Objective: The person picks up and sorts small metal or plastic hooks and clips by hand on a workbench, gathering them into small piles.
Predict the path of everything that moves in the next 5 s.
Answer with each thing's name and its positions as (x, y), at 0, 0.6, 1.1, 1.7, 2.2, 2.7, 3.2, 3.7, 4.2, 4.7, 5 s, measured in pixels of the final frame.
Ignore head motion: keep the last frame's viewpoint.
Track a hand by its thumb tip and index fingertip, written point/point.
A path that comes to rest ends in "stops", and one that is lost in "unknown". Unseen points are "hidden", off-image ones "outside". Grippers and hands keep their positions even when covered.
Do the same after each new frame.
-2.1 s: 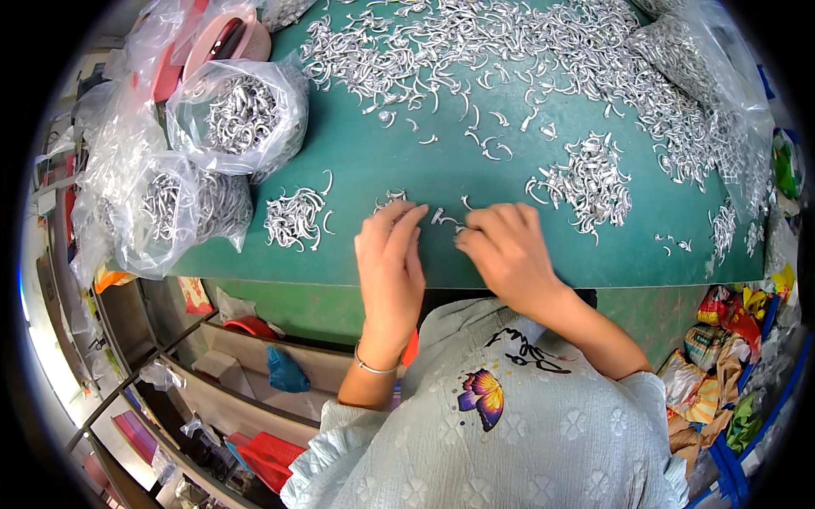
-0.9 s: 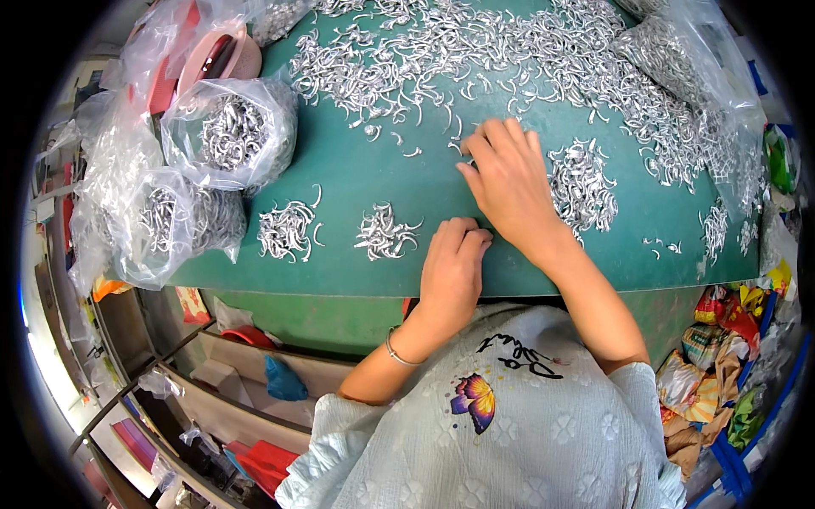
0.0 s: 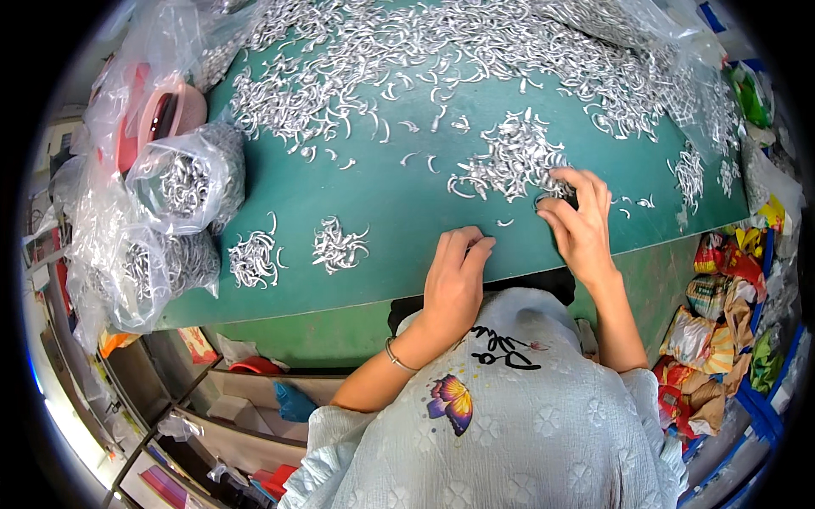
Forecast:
pile of silver hooks: (516, 158) (516, 158) (516, 158) (516, 158) (516, 158) (516, 158) (516, 158) (516, 158) (536, 161) (536, 146) (540, 144)
few small silver clips: (635, 204) (635, 204) (624, 202) (638, 202) (648, 202) (648, 202) (648, 202) (666, 188) (653, 202) stops
left hand: (480, 260)/(489, 238) (473, 257)/(482, 247) (513, 251)/(524, 243) (587, 218)/(599, 198) (450, 205)/(447, 195) (442, 206)/(443, 190) (505, 196)/(502, 178) (662, 198)/(659, 169) (503, 197)/(518, 169) (436, 138)/(446, 113) (434, 163)/(455, 133)
right hand: (541, 216)/(545, 206) (576, 234)/(583, 230) (603, 206)/(613, 199) (614, 205)/(626, 191) (480, 190)/(480, 176) (493, 187)/(490, 173) (531, 191)/(528, 177) (676, 192)/(679, 185) (553, 211)/(564, 173) (586, 132)/(587, 119) (532, 181)/(538, 176)

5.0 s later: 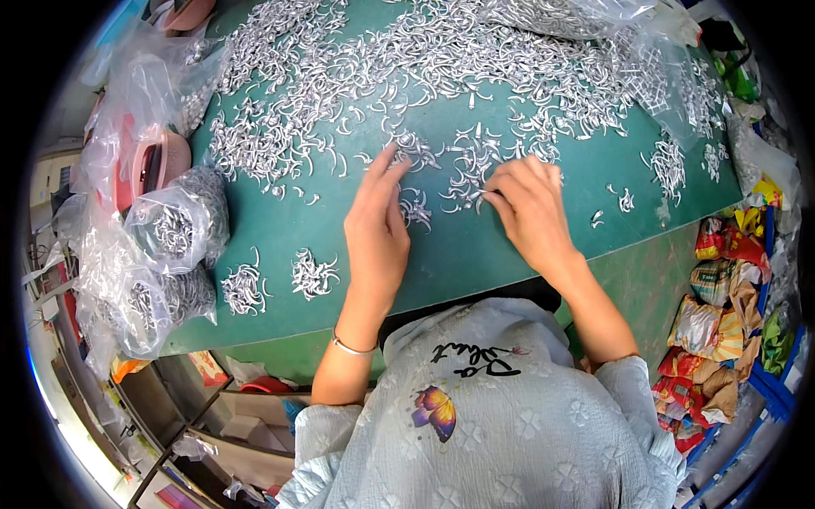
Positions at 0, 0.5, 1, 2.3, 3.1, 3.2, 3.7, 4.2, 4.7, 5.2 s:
small bunch of curved silver hooks: hidden hidden (490, 248) (482, 243) (471, 252) (472, 249) (487, 243) (478, 251) (476, 258) (477, 259)
left hand: (390, 191)/(405, 160) (491, 250)/(492, 231) (480, 258)/(482, 242) (491, 261)/(496, 238) (487, 268)/(488, 249) (489, 266)/(485, 243) (498, 262)/(501, 237) (480, 270)/(489, 251) (475, 276)/(489, 256) (480, 279)/(490, 257)
right hand: (492, 195)/(496, 190) (494, 211)/(496, 199) (487, 218)/(486, 209) (492, 200)/(491, 188) (503, 209)/(504, 197) (499, 218)/(500, 204) (476, 179)/(479, 153) (657, 183)/(667, 165) (538, 173)/(543, 156) (525, 195)/(533, 185)

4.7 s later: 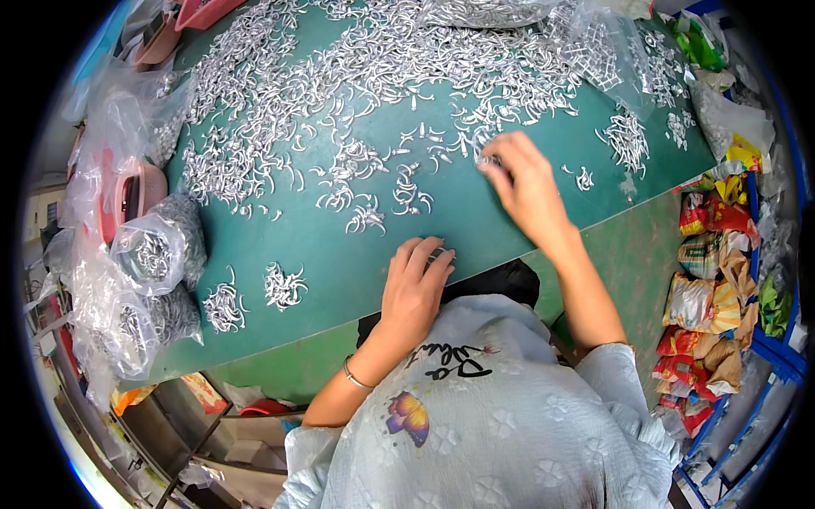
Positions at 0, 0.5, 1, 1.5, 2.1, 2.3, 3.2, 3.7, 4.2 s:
small bunch of curved silver hooks: (438, 256) (439, 256) (431, 253) (423, 250) (416, 257) (415, 256) (299, 279) (288, 285) (288, 285)
small handful of silver clips: hidden hidden hidden hidden hidden hidden (457, 238) (551, 192) (551, 192)
left hand: (439, 273)/(449, 252) (444, 276)/(450, 253) (456, 276)/(456, 248) (439, 264)/(439, 253) (418, 281)/(399, 243) (421, 282)/(407, 240) (340, 270)/(337, 258) (418, 241)/(419, 215) (477, 225)/(471, 196)
right hand: (490, 164)/(492, 147) (479, 188)/(485, 177) (480, 217)/(483, 207) (484, 184)/(485, 172) (476, 229)/(475, 218) (443, 227)/(443, 220) (454, 242)/(460, 228) (479, 197)/(482, 179) (499, 197)/(494, 186)

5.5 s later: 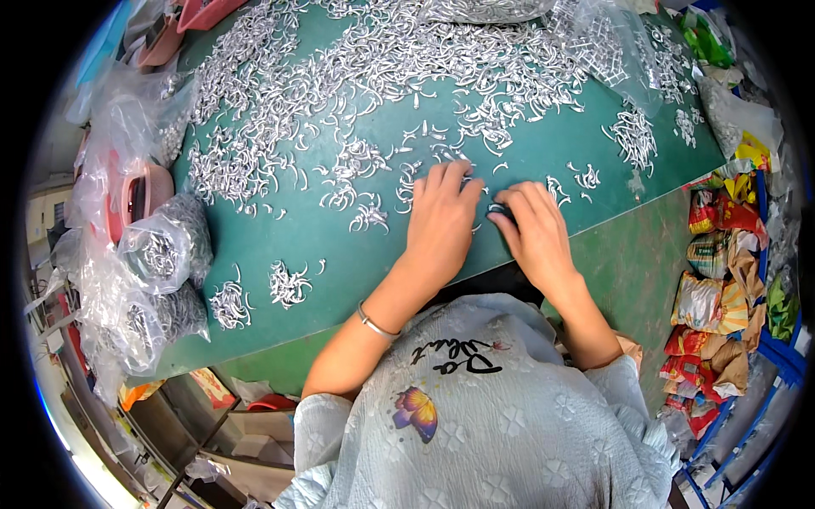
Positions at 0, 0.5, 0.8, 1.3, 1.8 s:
small handful of silver clips: (556, 191) (556, 191) (556, 191) (565, 190) (586, 190)
left hand: (470, 201)/(481, 174) (464, 187)/(488, 160) (460, 174)/(475, 155) (474, 218)/(497, 193) (447, 209)/(456, 191)
right hand: (493, 224)/(502, 198) (480, 220)/(497, 196) (512, 207)/(518, 200) (550, 184)/(558, 175) (490, 182)/(492, 164)

